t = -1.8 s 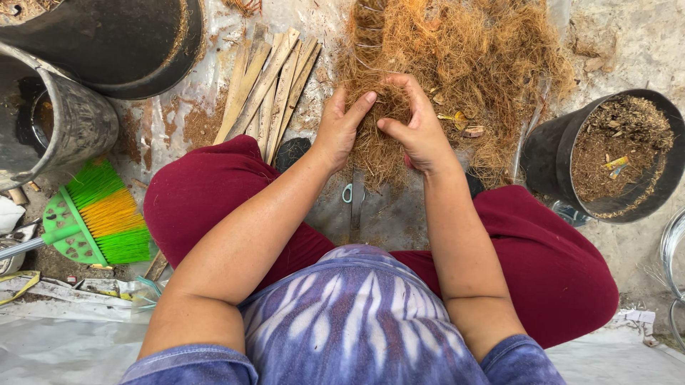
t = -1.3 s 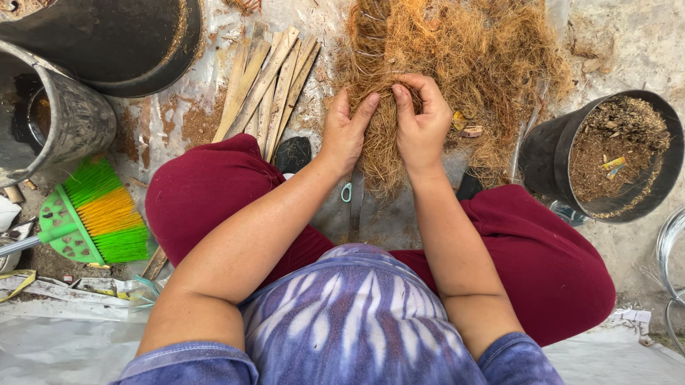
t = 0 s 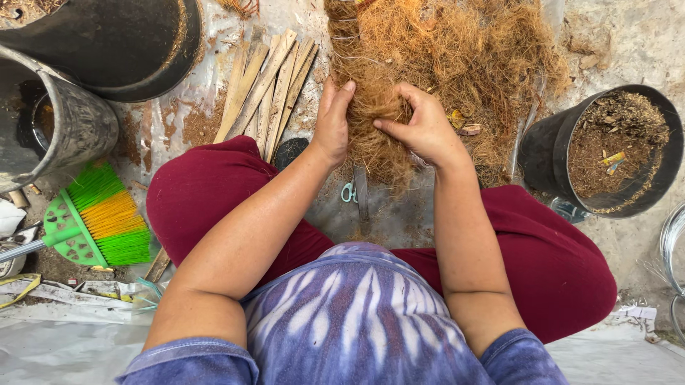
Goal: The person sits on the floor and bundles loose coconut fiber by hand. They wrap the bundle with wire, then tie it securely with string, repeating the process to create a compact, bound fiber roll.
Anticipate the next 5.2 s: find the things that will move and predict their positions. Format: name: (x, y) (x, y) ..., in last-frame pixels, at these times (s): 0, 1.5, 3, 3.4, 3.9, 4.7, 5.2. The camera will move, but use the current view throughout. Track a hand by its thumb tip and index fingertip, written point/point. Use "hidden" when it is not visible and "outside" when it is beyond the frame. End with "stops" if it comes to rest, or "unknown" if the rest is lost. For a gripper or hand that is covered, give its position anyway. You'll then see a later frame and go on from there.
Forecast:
coconut fiber wrapped pole: (362, 77) (360, 74) (363, 73) (375, 72) (369, 70) (390, 70) (382, 78)
white string: (351, 58) (355, 55) (367, 65) (380, 91) (367, 52) (395, 57) (387, 68)
left hand: (351, 85)/(353, 68) (354, 86)/(352, 64) (366, 95)/(371, 81) (381, 97)/(394, 87) (358, 78)/(376, 96) (386, 122)/(367, 78) (382, 106)/(373, 91)
right hand: (376, 125)/(376, 97) (354, 127)/(372, 88) (372, 101)/(379, 87) (392, 86)/(401, 88) (365, 96)/(385, 80) (390, 88)/(406, 80) (395, 92)/(406, 74)

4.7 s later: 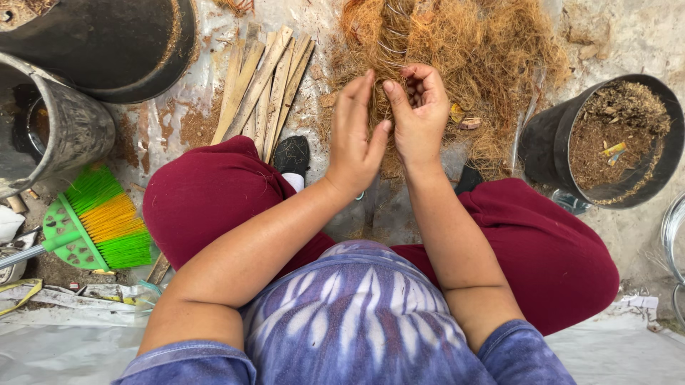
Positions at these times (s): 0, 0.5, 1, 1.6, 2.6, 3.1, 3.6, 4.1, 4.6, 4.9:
coconut fiber wrapped pole: (387, 64) (379, 73) (362, 75) (350, 76) (382, 64) (383, 61) (354, 60) (345, 59) (339, 55) (338, 54)
white string: (392, 51) (385, 63) (352, 43) (334, 31) (395, 23) (395, 28) (368, 27) (338, 25) (347, 52) (353, 63)
left hand: (384, 117)/(365, 73) (381, 102)/(370, 86) (356, 86)/(344, 72) (343, 74)/(334, 64) (369, 133)/(340, 89) (390, 98)/(386, 73) (365, 82)/(373, 71) (365, 85)/(373, 72) (361, 82)/(364, 77) (363, 89)/(376, 89)
right hand: (387, 83)/(404, 74) (393, 87)/(403, 68) (390, 115)/(397, 101) (369, 119)/(376, 107) (371, 110)/(374, 88) (372, 115)/(375, 109) (369, 113)/(375, 100) (358, 123)/(355, 115) (381, 109)/(382, 110) (394, 103)/(400, 77)

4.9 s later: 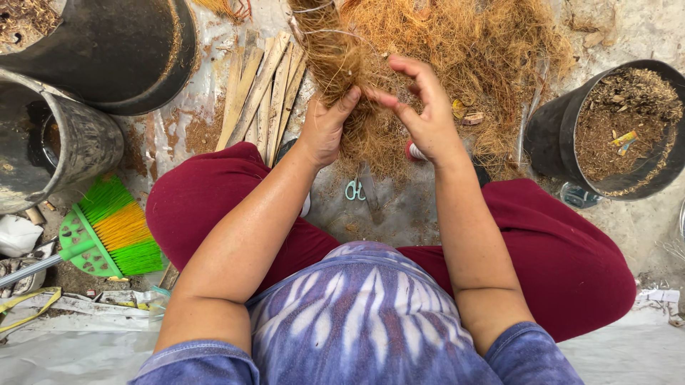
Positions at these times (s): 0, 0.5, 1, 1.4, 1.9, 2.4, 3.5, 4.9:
coconut fiber wrapped pole: (332, 56) (334, 67) (352, 72) (377, 76) (384, 76) (389, 75) (403, 82) (381, 76)
white string: (348, 64) (386, 94) (404, 80) (413, 87) (398, 91) (407, 74) (405, 90) (409, 84)
left hand: (358, 89)/(372, 88) (351, 109)/(368, 119) (364, 112)/(371, 122) (378, 127)/(378, 139) (386, 132)/(387, 137) (364, 100)/(397, 138) (378, 110)/(389, 175) (358, 90)/(393, 110)
right hand: (390, 101)/(395, 76) (419, 95)/(423, 107) (531, 64)/(505, 94) (485, 75)/(463, 82) (392, 99)/(401, 97) (396, 91)/(412, 84) (397, 132)/(381, 102) (397, 106)/(393, 102)

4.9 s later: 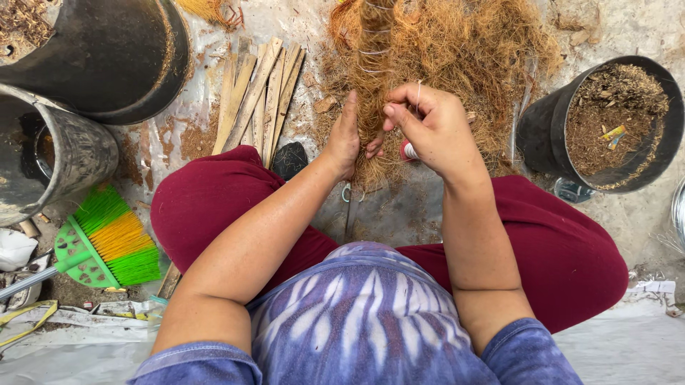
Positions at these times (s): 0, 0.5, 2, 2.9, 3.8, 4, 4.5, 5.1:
coconut fiber wrapped pole: (374, 80) (388, 78) (391, 78) (399, 76) (370, 74) (387, 73) (457, 90) (389, 66)
white string: (401, 88) (392, 85) (408, 76) (410, 74) (398, 85) (401, 82) (378, 103) (394, 105)
left hand: (352, 95)/(386, 113) (356, 101)/(397, 134) (388, 131)/(393, 107) (387, 124)/(395, 103) (353, 95)/(381, 111) (368, 104)/(388, 105) (398, 158)/(392, 151) (369, 97)/(375, 117)
right hand: (391, 110)/(387, 106) (374, 111)/(401, 93) (374, 108)/(384, 95) (387, 109)/(394, 82) (423, 106)/(420, 107) (416, 105)/(413, 100) (369, 109)/(370, 109) (415, 137)/(417, 146)

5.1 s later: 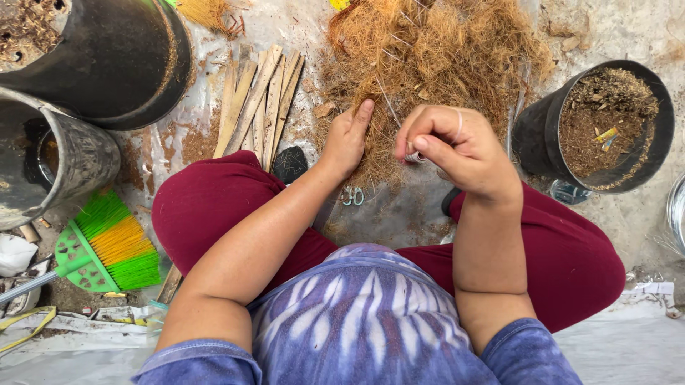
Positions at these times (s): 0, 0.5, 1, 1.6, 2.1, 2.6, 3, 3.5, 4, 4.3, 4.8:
coconut fiber wrapped pole: (387, 73) (390, 73) (452, 81) (383, 74) (391, 77) (388, 76) (381, 75) (411, 86) (407, 97) (396, 89) (393, 77)
white string: (392, 109) (406, 93) (396, 99) (383, 106) (372, 113) (403, 93) (370, 107) (421, 82) (426, 102) (432, 102) (431, 103)
left hand: (368, 103)/(374, 123) (374, 109)/(372, 125) (400, 143)/(391, 138) (366, 103)/(371, 122) (373, 112)/(377, 125) (367, 112)/(374, 126) (370, 103)/(373, 120) (371, 114)/(381, 158) (377, 112)/(412, 148) (356, 89)/(395, 97) (384, 111)/(381, 89)
right hand: (412, 140)/(414, 150) (408, 102)/(437, 88) (389, 101)/(394, 101) (388, 121)/(402, 132) (368, 134)/(380, 142) (402, 98)/(412, 113) (369, 130)/(387, 145) (397, 118)/(390, 95) (409, 122)/(400, 108) (396, 107)/(393, 84) (391, 87)/(416, 90)

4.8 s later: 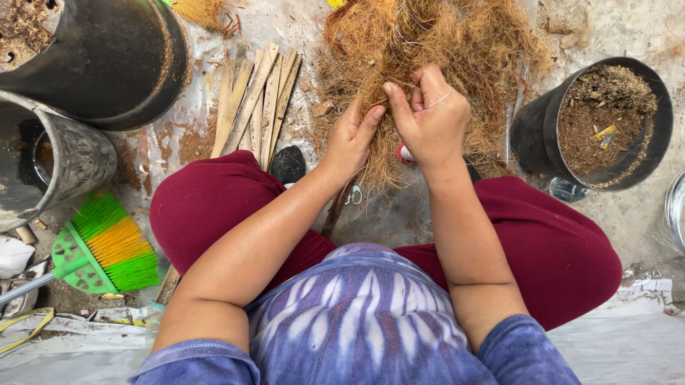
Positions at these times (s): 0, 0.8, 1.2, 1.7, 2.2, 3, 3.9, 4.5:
coconut fiber wrapped pole: (390, 75) (365, 79) (392, 87) (362, 84) (366, 83) (384, 87) (405, 71) (383, 65)
white string: (428, 102) (395, 86) (416, 93) (391, 102) (381, 111) (400, 98) (432, 97) (402, 79)
left hand: (381, 109)/(379, 88) (356, 98)/(373, 96) (376, 119)/(384, 166) (351, 102)/(367, 138) (356, 103)/(371, 136) (369, 121)/(385, 141) (364, 121)/(384, 87) (364, 101)/(373, 95)
right hand: (388, 85)/(413, 89) (409, 87)/(437, 111) (393, 111)/(384, 97) (407, 116)/(413, 113) (422, 126)/(416, 134) (382, 115)/(378, 107) (393, 97)/(409, 101) (406, 93)/(407, 77)

